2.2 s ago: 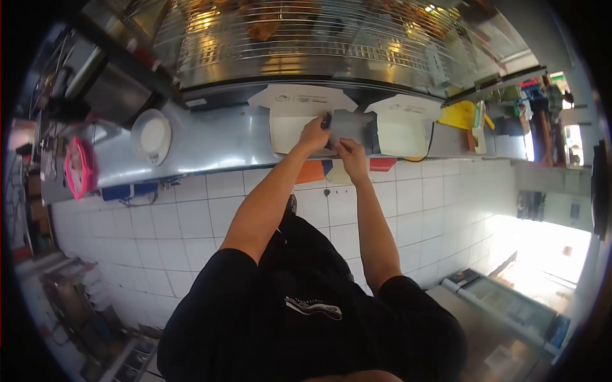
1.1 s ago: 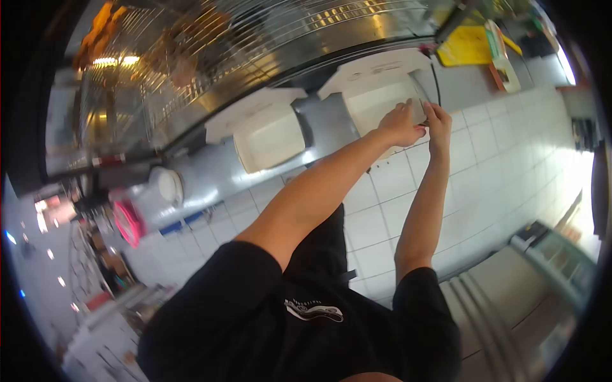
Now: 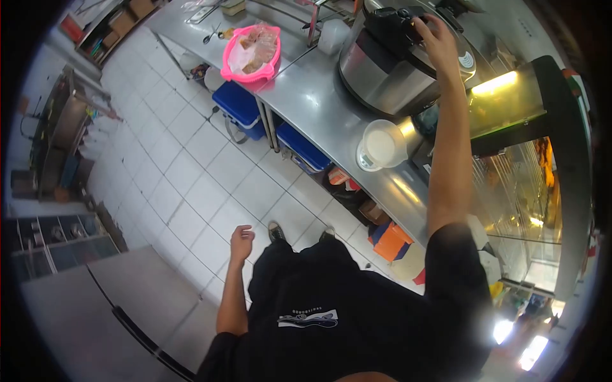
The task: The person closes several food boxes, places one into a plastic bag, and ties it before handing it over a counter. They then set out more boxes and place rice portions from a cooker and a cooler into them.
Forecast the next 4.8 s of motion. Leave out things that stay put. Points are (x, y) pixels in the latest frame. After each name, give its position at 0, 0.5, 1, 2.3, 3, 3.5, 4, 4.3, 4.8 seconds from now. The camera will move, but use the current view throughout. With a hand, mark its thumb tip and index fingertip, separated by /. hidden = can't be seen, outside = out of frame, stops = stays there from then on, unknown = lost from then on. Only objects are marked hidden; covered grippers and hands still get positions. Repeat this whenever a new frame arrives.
rice cooker lid: (421, 33) (436, 9) outside (428, 49) hidden hidden hidden hidden hidden
blue cooler lid: (303, 146) (303, 146) (303, 146) (303, 146) (303, 146) (313, 135) (331, 150) (327, 137) (313, 127)
left hand: (253, 230)/(251, 222) (423, 16)/outside outside (423, 33)/(421, 10) (264, 221)/(264, 220) (227, 242)/(227, 240) (305, 137)/(306, 132) (315, 132)/(323, 128) (305, 135)/(306, 137)
right hand: (421, 27)/(421, 25) outside (404, 33)/(408, 35) (454, 243)/(464, 247) (289, 203)/(292, 194) (274, 117)/(274, 109) (318, 140)/(333, 133) (307, 140)/(314, 134) (313, 115)/(315, 113)

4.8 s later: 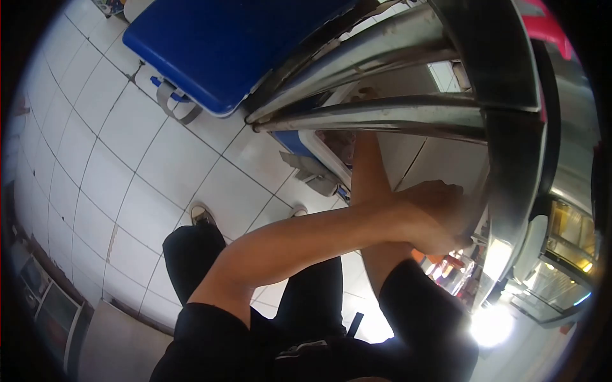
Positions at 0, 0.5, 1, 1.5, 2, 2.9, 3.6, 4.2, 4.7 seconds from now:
wrapped white rice portion: hidden hidden (325, 331) (501, 323) (491, 304) stops
blue cooler lid: (440, 177) (438, 202) hidden hidden hidden hidden (398, 187) stops
left hand: (463, 239)/(446, 223) (467, 250)/(452, 242) (347, 160)/(350, 144) (275, 284)/(249, 253) (370, 338)/(359, 338) (461, 375)/(460, 372) outside outside (220, 369)/(215, 356)
right hand: (365, 92)/(367, 86) (365, 90)/(366, 86) (337, 339)/(348, 316) (501, 319)/(501, 326) (494, 302)/(494, 302) (395, 379)/(392, 377) outside outside outside

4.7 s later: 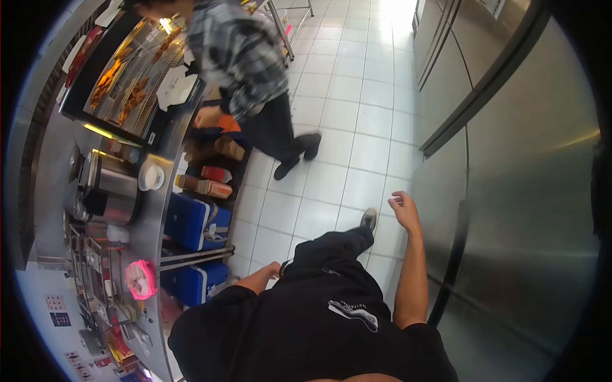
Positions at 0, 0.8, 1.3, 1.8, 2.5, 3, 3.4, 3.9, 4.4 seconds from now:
small orange and green food carton: hidden (245, 6) (245, 6) (245, 6) (245, 6) outside stops
clear plastic glove: hidden hidden hidden hidden hidden hidden hidden (223, 10) (241, 2)
left hand: (288, 267)/(284, 268) (330, 216)/(328, 220) (349, 130)/(346, 134) (344, 132)/(342, 135) (255, 15)/(252, 18) outside outside (230, 9)/(228, 9) (237, 4)/(234, 5)
right hand: (391, 198)/(394, 193) (387, 106)/(387, 104) (382, 73)/(382, 74) (355, 44)/(354, 44) (268, 0)/(268, 4) outside outside outside (232, 3)/(231, 4)

